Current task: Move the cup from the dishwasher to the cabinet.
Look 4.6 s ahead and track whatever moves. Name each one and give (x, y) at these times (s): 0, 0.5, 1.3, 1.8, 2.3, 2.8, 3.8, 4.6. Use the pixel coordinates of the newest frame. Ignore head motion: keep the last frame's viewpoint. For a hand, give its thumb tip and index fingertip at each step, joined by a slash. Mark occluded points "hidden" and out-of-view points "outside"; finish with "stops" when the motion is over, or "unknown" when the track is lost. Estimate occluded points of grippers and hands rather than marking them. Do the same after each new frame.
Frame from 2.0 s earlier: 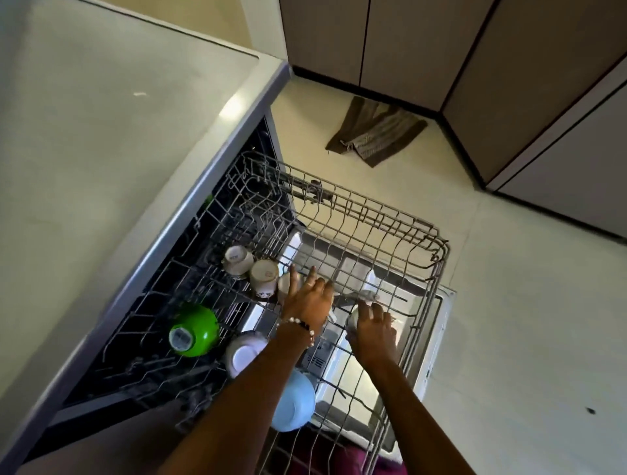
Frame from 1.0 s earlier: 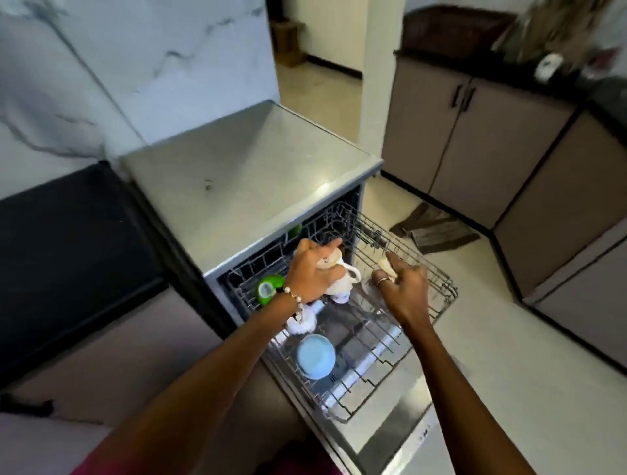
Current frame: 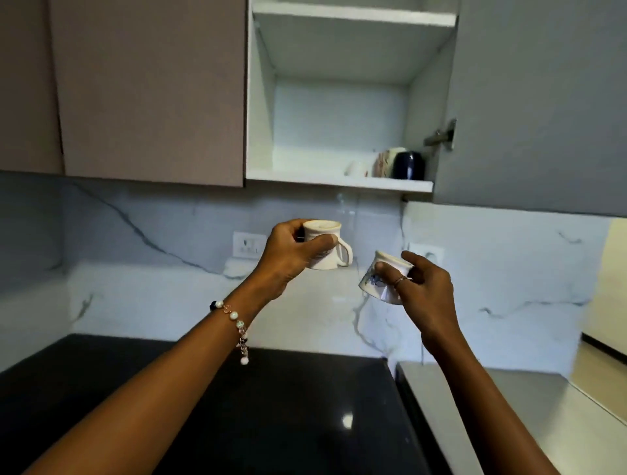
white handled cup with blue flowers: (323, 245) (319, 144) (329, 165) (340, 166) stops
white cup with blue flowers: (385, 278) (369, 159) (364, 169) stops
left hand: (331, 237)/(324, 225) (333, 135)/(319, 131) (337, 163)/(325, 160) (350, 165)/(338, 162) (342, 165)/(338, 159) (338, 170)/(337, 170) (390, 189)/(393, 192) outside
right hand: (380, 263)/(402, 249) (356, 145)/(372, 150) (358, 162)/(362, 154) (359, 165)/(366, 157) (372, 161)/(369, 153) (373, 162)/(369, 155) (430, 218)/(425, 217) outside

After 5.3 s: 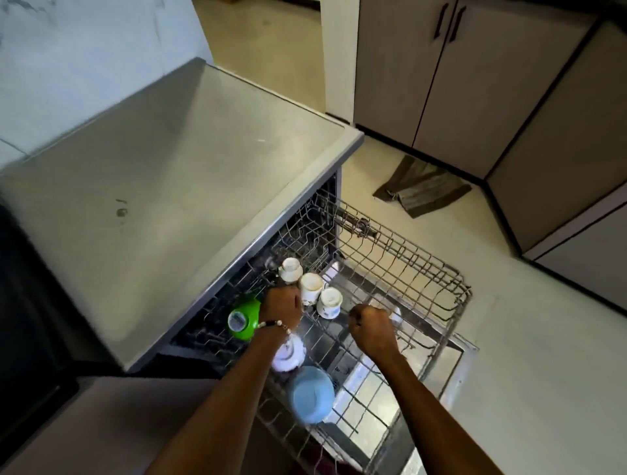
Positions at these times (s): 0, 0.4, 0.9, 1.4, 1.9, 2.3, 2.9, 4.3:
cream cup with multicolored floral pattern: (311, 288) (317, 281) (312, 287) (288, 351) hidden hidden hidden hidden
white tapered cup with blue-purple flowers: (329, 303) (327, 299) (333, 301) (343, 346) hidden hidden hidden hidden
left hand: (297, 295)/(298, 298) (313, 295)/(316, 267) (319, 299)/(311, 270) (304, 356)/(279, 305) unknown
right hand: (354, 319)/(349, 317) (322, 308)/(332, 280) (326, 308)/(336, 282) (332, 347)/(344, 310) unknown

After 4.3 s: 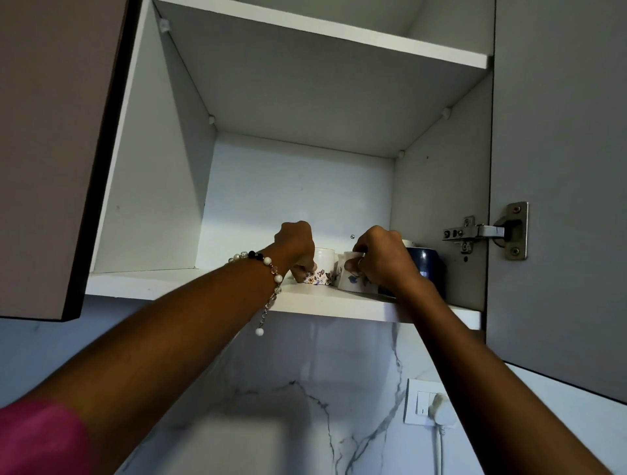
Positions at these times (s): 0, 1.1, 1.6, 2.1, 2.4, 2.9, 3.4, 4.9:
cream cup with multicolored floral pattern: (319, 267) hidden (390, 349) hidden hidden hidden hidden hidden
left hand: (318, 267)/(306, 254) (334, 264)/(347, 260) outside unknown
right hand: (346, 262)/(356, 249) (416, 261)/(417, 268) unknown

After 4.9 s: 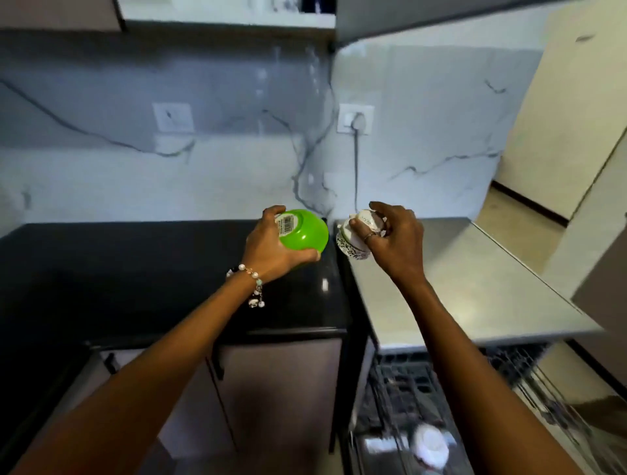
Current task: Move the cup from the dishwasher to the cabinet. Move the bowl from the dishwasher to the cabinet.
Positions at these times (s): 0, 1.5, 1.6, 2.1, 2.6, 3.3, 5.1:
white cup with dark patterned band: (358, 235) (251, 4) (252, 5) (247, 8) stops
small green bowl: (302, 232) outside outside (193, 11) (189, 7) (182, 3) (182, 3)
left hand: (323, 257)/(287, 210) outside outside (206, 4)/outside (177, 4)/outside outside (444, 462)/(442, 441)
right hand: (352, 220)/(366, 207) outside outside outside/(208, 1) (215, 1)/(199, 10) outside outside

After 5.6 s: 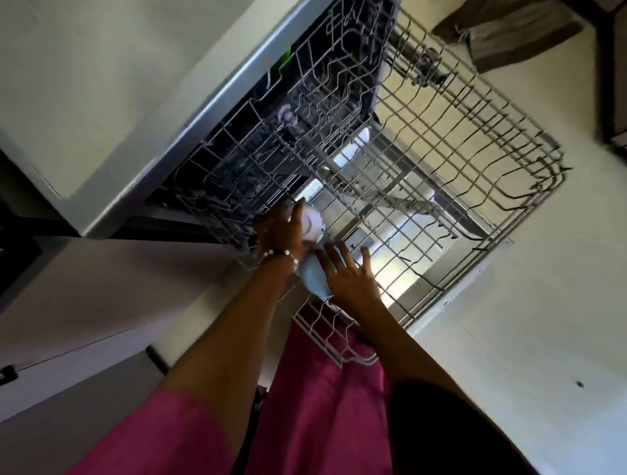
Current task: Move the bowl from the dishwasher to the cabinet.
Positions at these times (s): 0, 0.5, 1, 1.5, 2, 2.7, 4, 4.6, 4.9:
white bowl with red flowers: (306, 222) (303, 223) (293, 224) outside hidden hidden hidden hidden hidden
light blue bowl: (326, 280) (320, 273) (340, 279) (151, 355) hidden hidden hidden hidden hidden
left hand: (312, 239)/(298, 199) (305, 245)/(304, 199) (321, 254)/(273, 195) outside unknown

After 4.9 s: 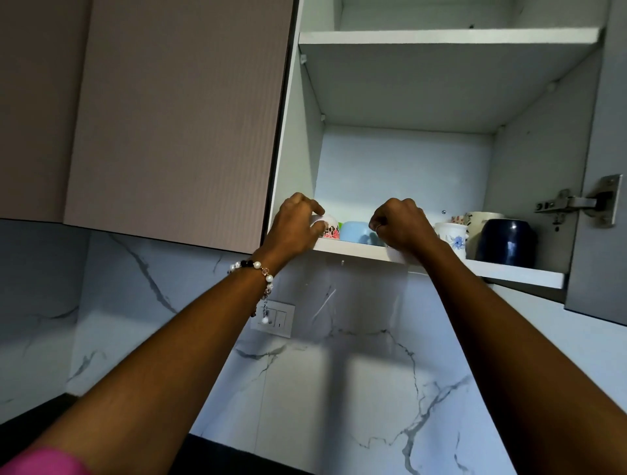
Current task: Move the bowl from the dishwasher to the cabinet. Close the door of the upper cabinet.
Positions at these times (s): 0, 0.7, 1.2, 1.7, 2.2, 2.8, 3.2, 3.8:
brown cabinet door with grey inner face: (604, 171) (604, 171) outside outside outside (463, 79) (452, 121) (442, 153)
left hand: (324, 220)/(319, 209) (391, 273)/(403, 273) outside unknown
right hand: (381, 220)/(373, 222) (556, 312)/(537, 315) unknown

